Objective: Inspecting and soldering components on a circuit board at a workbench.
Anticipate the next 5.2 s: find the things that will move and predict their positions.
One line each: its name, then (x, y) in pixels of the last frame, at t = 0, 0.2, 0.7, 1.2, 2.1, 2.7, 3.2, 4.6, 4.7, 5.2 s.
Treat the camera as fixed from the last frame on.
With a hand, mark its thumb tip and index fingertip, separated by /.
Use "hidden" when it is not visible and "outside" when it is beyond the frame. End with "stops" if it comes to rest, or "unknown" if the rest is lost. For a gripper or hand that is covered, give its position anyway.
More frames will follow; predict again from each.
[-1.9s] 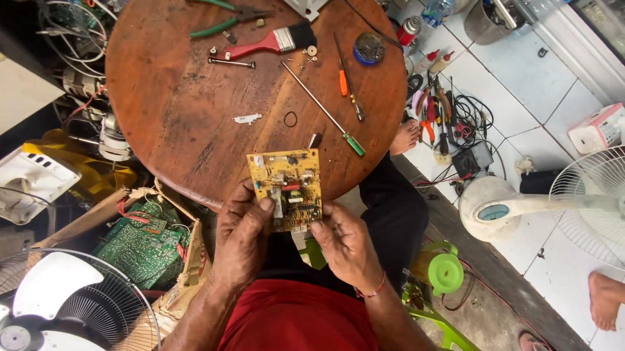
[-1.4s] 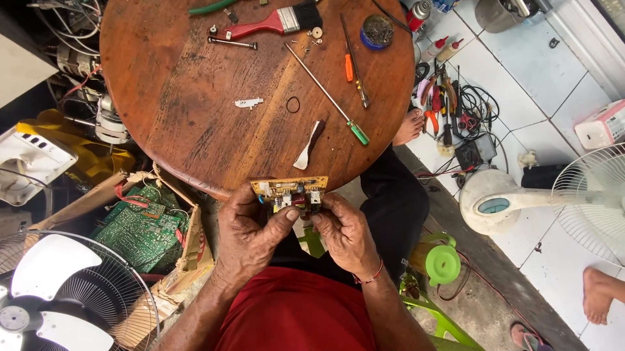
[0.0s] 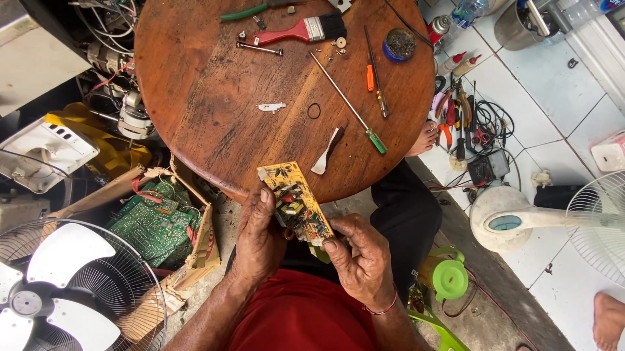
green and yellow circuit board: (295, 202) (294, 204) (289, 200) (301, 193) (298, 180) (281, 171) (223, 102) (234, 129) stops
left hand: (270, 190)/(287, 180) (266, 190)/(290, 174) (275, 207)/(255, 166) (274, 198)/(279, 185) (263, 198)/(263, 212) (250, 191)/(248, 193) (207, 127)/(198, 131) (218, 151)/(208, 150) (218, 152)/(207, 154) (220, 150)/(211, 150)
right hand: (329, 244)/(329, 223) (328, 246)/(329, 225) (322, 238)/(317, 226) (331, 226)/(330, 212) (334, 191)/(324, 184) (327, 180)/(317, 173) (379, 159)/(375, 151) outside outside outside

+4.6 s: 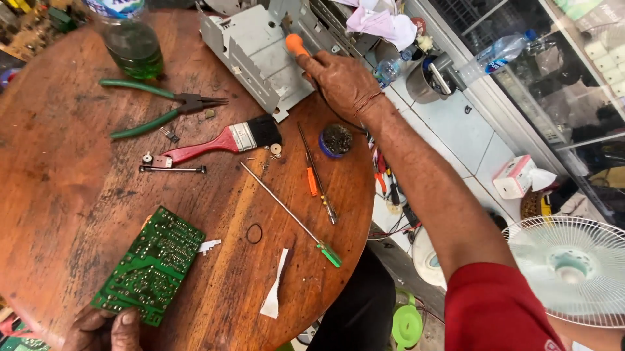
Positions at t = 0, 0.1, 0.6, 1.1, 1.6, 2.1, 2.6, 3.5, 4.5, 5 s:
green and yellow circuit board: (150, 265) (151, 262) (154, 266) (146, 270) (148, 266) (135, 258) (145, 254) (137, 258) (137, 259) (165, 266)
orange-handled soldering iron: (295, 45) (291, 42) (292, 45) (290, 48) (348, 60) (612, 167) (545, 278) (415, 189) (377, 186) (347, 288)
left hand: (128, 308)/(113, 308) (129, 307)/(113, 309) (132, 310)/(117, 311) (123, 314)/(108, 308) (126, 311)/(109, 313) (110, 298)/(110, 290) (119, 293)/(105, 302) (109, 300)/(96, 303) (108, 299)/(97, 307) (142, 306)/(141, 314)
right hand: (322, 73)/(300, 53) (315, 78)/(292, 52) (323, 81)/(302, 67) (312, 77)/(292, 59) (374, 97)/(376, 89) (531, 163)/(544, 158) (514, 267)/(506, 277) (421, 203)/(424, 194) (377, 194)/(376, 186) (382, 284)/(371, 273)

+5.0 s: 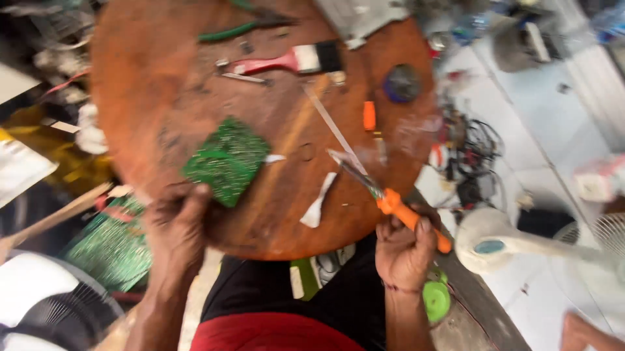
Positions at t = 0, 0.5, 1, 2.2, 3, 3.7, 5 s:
green and yellow circuit board: (227, 161) (236, 180) (253, 204) (274, 230) (244, 179) (252, 185) (253, 186)
orange-handled soldering iron: (390, 202) (307, 242) (359, 216) (319, 228) (318, 276) (307, 255) (307, 251)
left hand: (205, 188)/(204, 195) (217, 210)/(219, 189) (222, 216)/(238, 216) (259, 254)/(271, 248) (218, 213)/(235, 203) (226, 206)/(241, 209) (225, 210)/(240, 215)
right hand: (423, 222)/(413, 212) (328, 267)/(331, 247) (371, 255)/(370, 238) (302, 266)/(324, 263) (333, 309)/(336, 284) (321, 278)/(324, 259) (324, 274)/(323, 255)

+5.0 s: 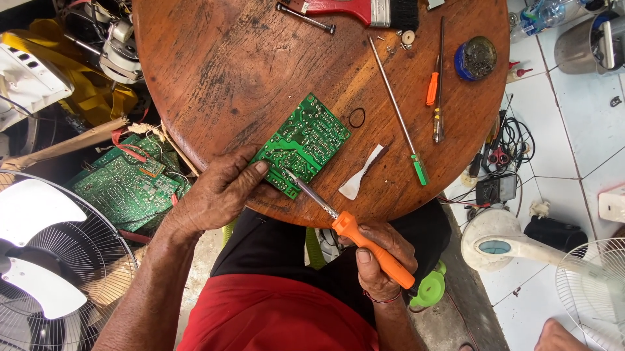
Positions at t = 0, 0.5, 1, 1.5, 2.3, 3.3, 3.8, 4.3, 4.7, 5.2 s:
orange-handled soldering iron: (345, 224) (350, 222) (349, 220) (351, 217) (360, 216) (361, 213) (364, 210) (364, 212) (359, 213) (357, 213)
left hand: (267, 166)/(280, 175) (268, 167)/(282, 175) (268, 166)/(283, 173) (267, 167)/(284, 175) (271, 172)/(290, 164) (271, 171)/(289, 170) (272, 174)/(290, 174) (268, 169)/(290, 166) (271, 170)/(291, 166) (265, 169)/(285, 168)
right hand: (361, 250)/(360, 231) (369, 243)/(366, 224) (367, 241)/(366, 223) (371, 238)/(368, 219) (373, 236)/(371, 219) (374, 232)/(371, 217) (378, 225)/(373, 210) (375, 232)/(372, 215) (369, 231)/(368, 215) (369, 233)/(368, 217)

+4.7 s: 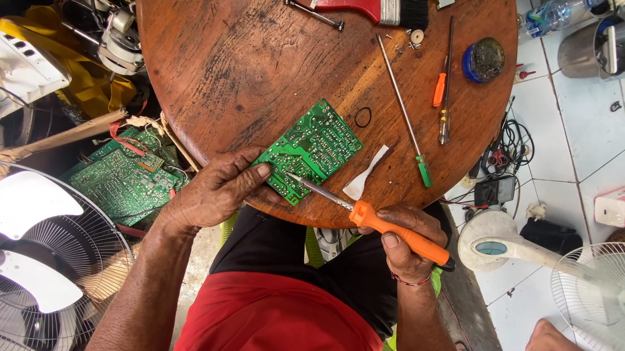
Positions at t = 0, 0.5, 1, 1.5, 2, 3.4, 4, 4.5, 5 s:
green and yellow circuit board: (308, 152) (306, 152) (307, 152) (308, 151) (307, 151) (305, 148) (305, 148) (302, 143) (299, 142)

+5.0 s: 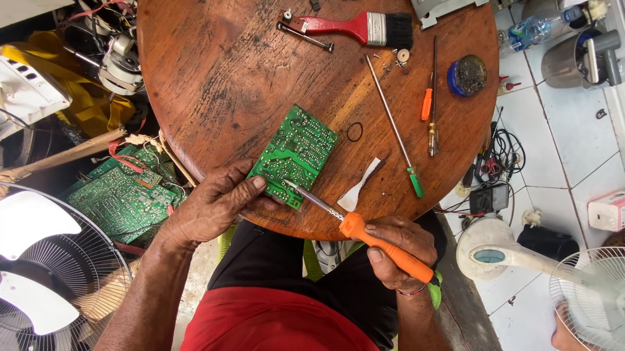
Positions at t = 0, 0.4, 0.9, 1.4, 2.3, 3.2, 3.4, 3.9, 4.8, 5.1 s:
green and yellow circuit board: (293, 157) (291, 157) (293, 155) (304, 148) (321, 194) (317, 259) (313, 281) (268, 229) (239, 230) (242, 230)
orange-handled soldering iron: (353, 225) (351, 225) (353, 225) (395, 220) (407, 197) (433, 209) (403, 196) (455, 192) (362, 322) (360, 326)
left hand: (264, 182)/(282, 182) (264, 183)/(285, 178) (263, 183)/(282, 178) (278, 192)/(290, 190) (311, 247)/(307, 240) (245, 273)/(315, 223) (156, 260)/(304, 175) (196, 204)/(263, 198) (104, 241)/(205, 163) (111, 241)/(216, 167)
right hand: (372, 247)/(371, 229) (370, 248)/(370, 231) (373, 248)/(371, 230) (408, 265)/(420, 240) (381, 241)/(417, 226) (420, 268)/(457, 247) (405, 249)/(431, 230) (438, 236)/(459, 223) outside/(382, 333) outside/(379, 337)

